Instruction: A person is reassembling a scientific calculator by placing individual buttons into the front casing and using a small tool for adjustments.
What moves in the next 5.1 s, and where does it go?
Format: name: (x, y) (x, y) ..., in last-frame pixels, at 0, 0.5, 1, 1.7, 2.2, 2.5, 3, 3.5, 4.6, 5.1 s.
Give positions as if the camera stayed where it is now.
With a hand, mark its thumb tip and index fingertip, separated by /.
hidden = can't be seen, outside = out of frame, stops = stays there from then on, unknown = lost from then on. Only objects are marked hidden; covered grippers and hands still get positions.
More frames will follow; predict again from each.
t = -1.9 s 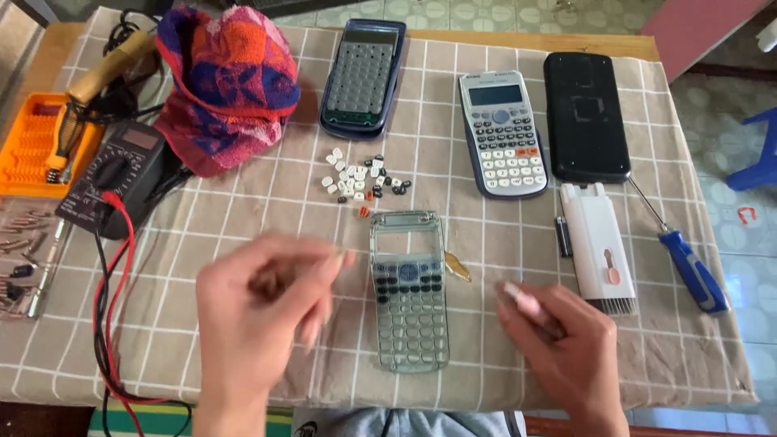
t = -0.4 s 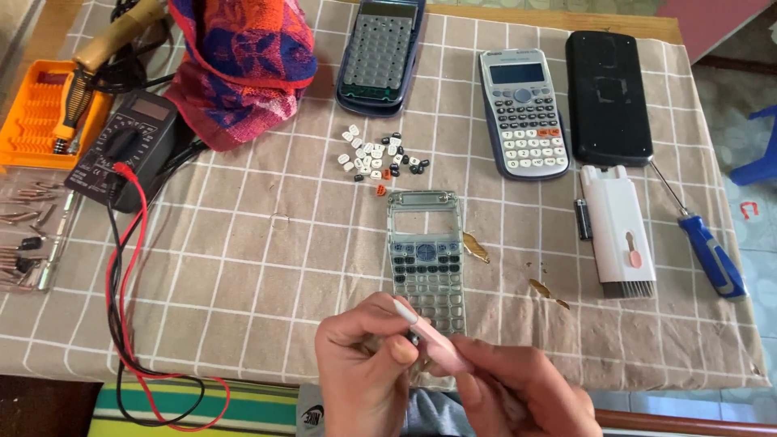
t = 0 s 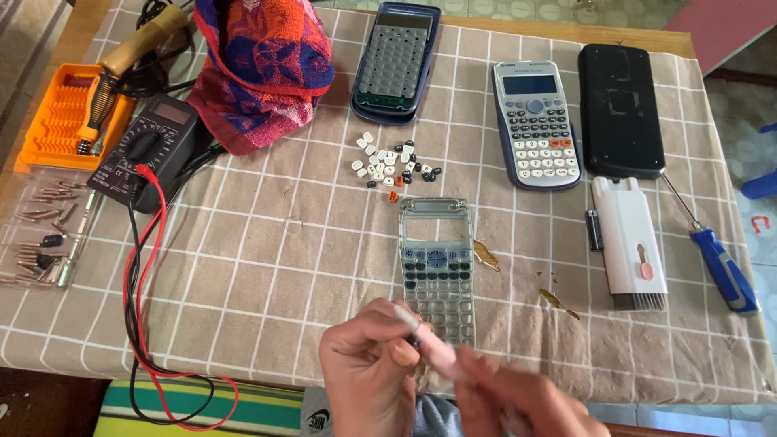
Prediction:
pink cleaning pen with white tip: (435, 346) hidden hidden hidden hidden (436, 309) (416, 293) (424, 311) (532, 300) (521, 302)
small black calculator button: (413, 341) hidden hidden hidden hidden (434, 293) hidden hidden (418, 279) (418, 279)
left hand: (407, 352)/(409, 334) (429, 420)/(451, 425) (432, 434)/outside (452, 406)/(440, 426) (443, 366)/(426, 396) (391, 285)/(393, 262) (391, 269)/(389, 252) (402, 275)/(404, 262) (409, 296)/(409, 289) (413, 295)/(410, 294)
right hand: (466, 370)/(460, 355) (490, 368)/(482, 368) (551, 394)/(572, 394) (455, 406)/(460, 402) (443, 373)/(449, 368) (435, 290)/(438, 270) (422, 274)/(421, 257) (429, 294)/(424, 265) (509, 296)/(506, 271) (501, 302)/(495, 277)

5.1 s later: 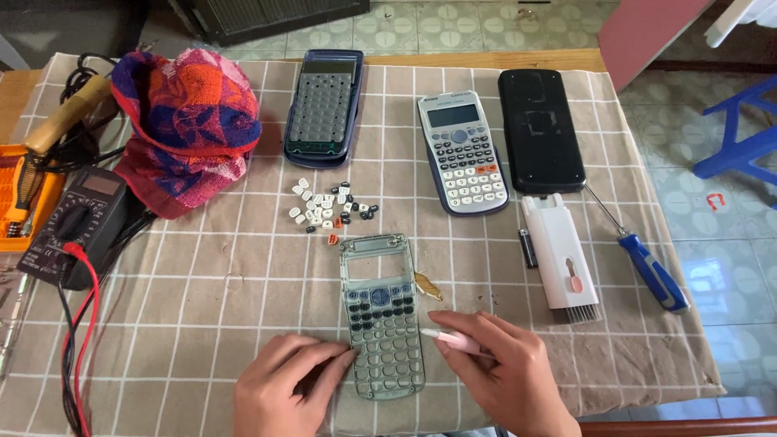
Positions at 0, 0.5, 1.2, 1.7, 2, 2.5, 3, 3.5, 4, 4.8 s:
pink cleaning pen with white tip: (459, 342) (460, 341) (475, 343) (463, 339) (454, 327) (455, 337) (455, 334) (458, 335) (464, 345) outside
small black calculator button: hidden hidden hidden hidden hidden hidden hidden (370, 186) (329, 371) hidden
left hand: (352, 350)/(347, 350) (311, 332)/(310, 327) (321, 194)/(332, 182) (365, 200)/(361, 207) (363, 193)/(355, 204) (366, 199)/(359, 194) (369, 207)/(362, 201) (371, 188)/(362, 185) (336, 375)/(322, 364) outside
right hand: (440, 344)/(433, 319) (439, 343)/(434, 320) (451, 342)/(437, 327) (445, 339)/(431, 321) (435, 316)/(431, 311) (438, 331)/(431, 315) (438, 329)/(431, 313) (442, 329)/(432, 312) (443, 337)/(437, 321) outside

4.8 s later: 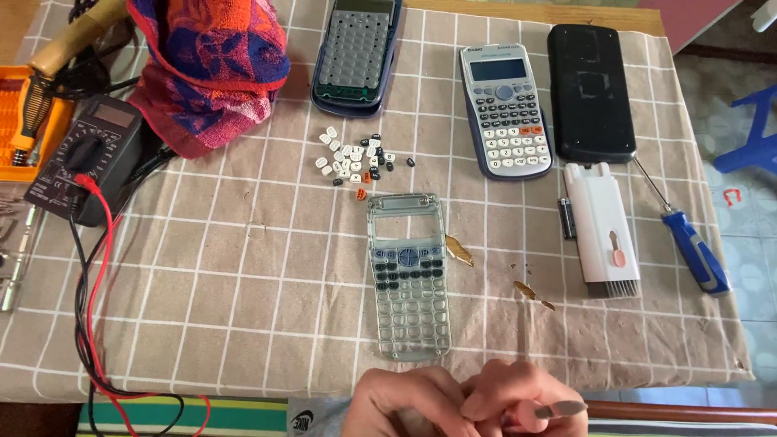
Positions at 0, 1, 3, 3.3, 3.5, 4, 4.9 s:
pink cleaning pen with white tip: (544, 413) (479, 372) hidden hidden hidden hidden (407, 308)
small black calculator button: hidden (420, 355) hidden hidden hidden hidden (404, 288)
left hand: outside/(468, 425) (419, 365)/(425, 348) unknown
right hand: (507, 414)/(473, 411) (483, 388)/(467, 368) unknown

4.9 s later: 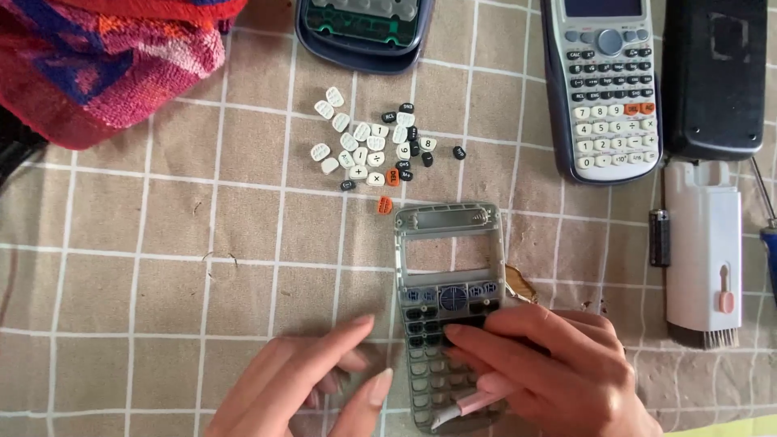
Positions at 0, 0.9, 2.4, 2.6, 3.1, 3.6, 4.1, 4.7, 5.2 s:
pink cleaning pen with white tip: (474, 402) (599, 418) outside outside outside outside outside outside outside
small black calculator button: (459, 153) (459, 153) hidden outside outside hidden hidden outside outside
left hand: (378, 381)/(373, 320) (444, 358)/(441, 336) outside outside outside outside outside outside outside
right hand: (485, 368)/(461, 333) (543, 389)/(553, 355) outside outside outside outside outside outside outside

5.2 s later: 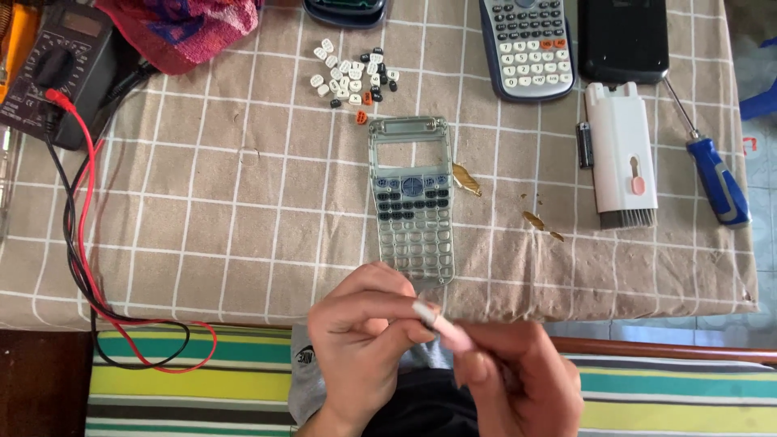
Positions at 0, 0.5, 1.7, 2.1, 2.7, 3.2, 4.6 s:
pink cleaning pen with white tip: (452, 335) (453, 325) hidden hidden (438, 227) (423, 229) (501, 207)
left hand: (429, 324)/(425, 309) (433, 318)/(431, 302) (431, 411)/(431, 400) (422, 387)/(434, 380) (400, 225)/(398, 190) (395, 208)/(393, 185) (417, 241)/(424, 202)
right hand: (468, 349)/(455, 339) (472, 342)/(453, 336) (556, 375)/(575, 387) (479, 364)/(450, 377) (438, 215)/(438, 201) (441, 204)/(426, 196) (475, 211)/(486, 169)

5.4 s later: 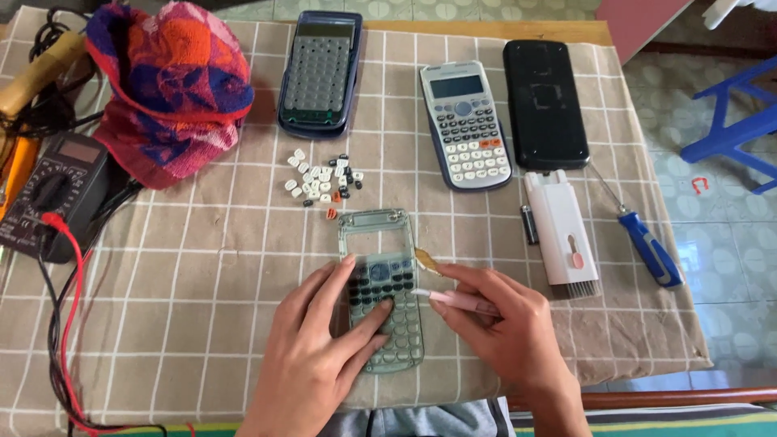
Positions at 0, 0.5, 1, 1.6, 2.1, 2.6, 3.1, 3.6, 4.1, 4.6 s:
pink cleaning pen with white tip: (461, 301) (453, 302) (454, 293) (453, 292) (452, 289) (452, 293) (467, 276) (490, 273) (478, 299) (472, 322)
small black calculator button: hidden hidden hidden hidden hidden (357, 164) (335, 219) (311, 278) (286, 343) (369, 350)
left hand: (381, 334)/(386, 306) (382, 336)/(381, 305) (330, 276)/(321, 247) (330, 168)/(336, 165) (352, 173)/(345, 164) (357, 171)/(342, 164) (217, 232)/(224, 239) (252, 375)/(267, 369) (283, 354)/(285, 318) (369, 356)/(372, 330)
right hand: (436, 307)/(438, 271) (433, 309)/(436, 274) (436, 297)/(442, 264) (432, 293)/(439, 267) (430, 289)/(438, 265) (434, 293)/(439, 270) (456, 290)/(450, 256) (484, 289)/(471, 261) (477, 317)/(470, 273) (443, 367)/(427, 326)

